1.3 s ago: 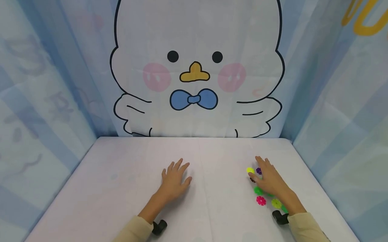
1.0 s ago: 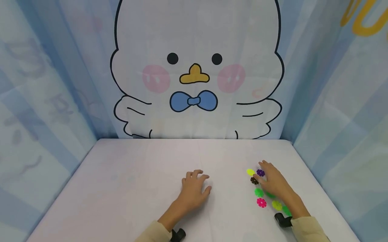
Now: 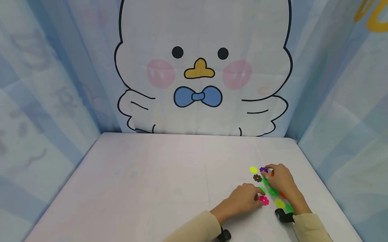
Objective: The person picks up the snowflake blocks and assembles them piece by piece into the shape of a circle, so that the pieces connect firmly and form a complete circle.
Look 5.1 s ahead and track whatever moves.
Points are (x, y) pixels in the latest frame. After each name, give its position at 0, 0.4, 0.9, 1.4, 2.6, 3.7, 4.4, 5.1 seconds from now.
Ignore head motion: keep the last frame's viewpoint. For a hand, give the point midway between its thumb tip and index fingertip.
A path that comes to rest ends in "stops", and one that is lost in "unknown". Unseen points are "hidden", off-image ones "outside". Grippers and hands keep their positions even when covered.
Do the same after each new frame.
pink snowflake block: (264, 200) (264, 201) (264, 201) (257, 200) (199, 172) stops
purple snowflake block: (264, 170) (264, 170) (264, 170) (265, 170) (222, 175) (204, 172) stops
left hand: (264, 198) (267, 199) (268, 200) (257, 198) (199, 172) stops
right hand: (265, 170) (264, 170) (264, 170) (265, 170) (225, 172) (207, 170) stops

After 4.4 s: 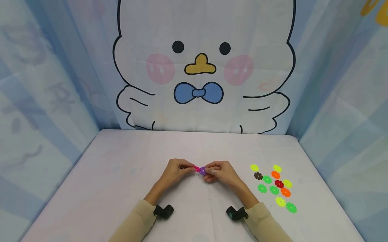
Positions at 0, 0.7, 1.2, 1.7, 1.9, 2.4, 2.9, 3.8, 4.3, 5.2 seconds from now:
left hand: (197, 168) (198, 170) (198, 170) (198, 170) (198, 170) (198, 170) (199, 169) (202, 176) stops
right hand: (206, 168) (207, 170) (207, 170) (206, 171) (206, 171) (206, 171) (205, 171) (205, 172) (210, 168) (255, 163)

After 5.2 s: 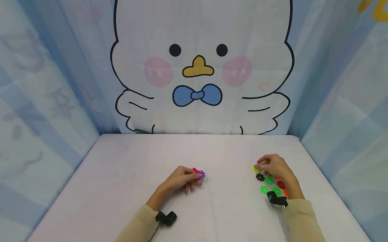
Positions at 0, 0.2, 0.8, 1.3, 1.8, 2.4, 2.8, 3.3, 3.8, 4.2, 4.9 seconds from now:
yellow snowflake block: (256, 169) (256, 169) (256, 168) (255, 168) (249, 166) (224, 170) (211, 177) (209, 176) stops
right hand: (257, 165) (257, 167) (258, 169) (257, 168) (251, 166) (226, 170) (214, 177) (211, 177) stops

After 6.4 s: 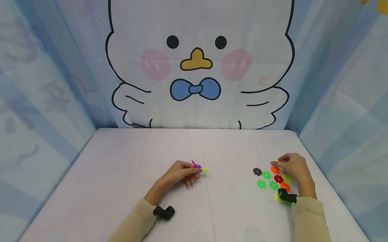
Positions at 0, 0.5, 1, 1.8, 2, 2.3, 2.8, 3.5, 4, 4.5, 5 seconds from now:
yellow snowflake block: (276, 162) (277, 161) (277, 160) (226, 160) (218, 164) (213, 168) (211, 169) (210, 171) stops
right hand: (277, 161) (278, 162) (277, 158) (228, 160) (220, 165) (216, 168) (214, 170) (212, 172) stops

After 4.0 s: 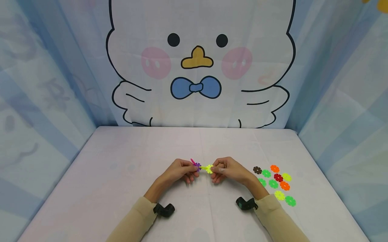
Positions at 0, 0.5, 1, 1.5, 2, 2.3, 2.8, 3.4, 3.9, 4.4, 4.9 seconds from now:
pink snowflake block: (193, 161) (192, 162) (192, 163) (192, 161) (191, 153) (191, 153) (196, 151) stops
purple snowflake block: (197, 167) (197, 167) (197, 168) (197, 166) (193, 160) (193, 160) (195, 158) stops
yellow snowflake block: (209, 169) (209, 169) (209, 170) (208, 169) (204, 167) (202, 168) stops
right hand: (212, 170) (211, 170) (211, 171) (210, 171) (207, 170) (205, 172) (205, 174) (225, 164) (267, 162) (276, 168) (276, 164)

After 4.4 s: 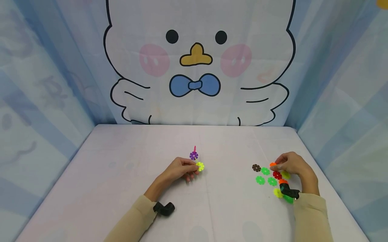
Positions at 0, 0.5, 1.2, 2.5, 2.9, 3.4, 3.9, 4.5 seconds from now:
orange snowflake block: (273, 165) (273, 165) (223, 163) (206, 169) (205, 168) stops
right hand: (275, 166) (275, 162) (225, 162) (208, 170) (208, 169) (207, 169) stops

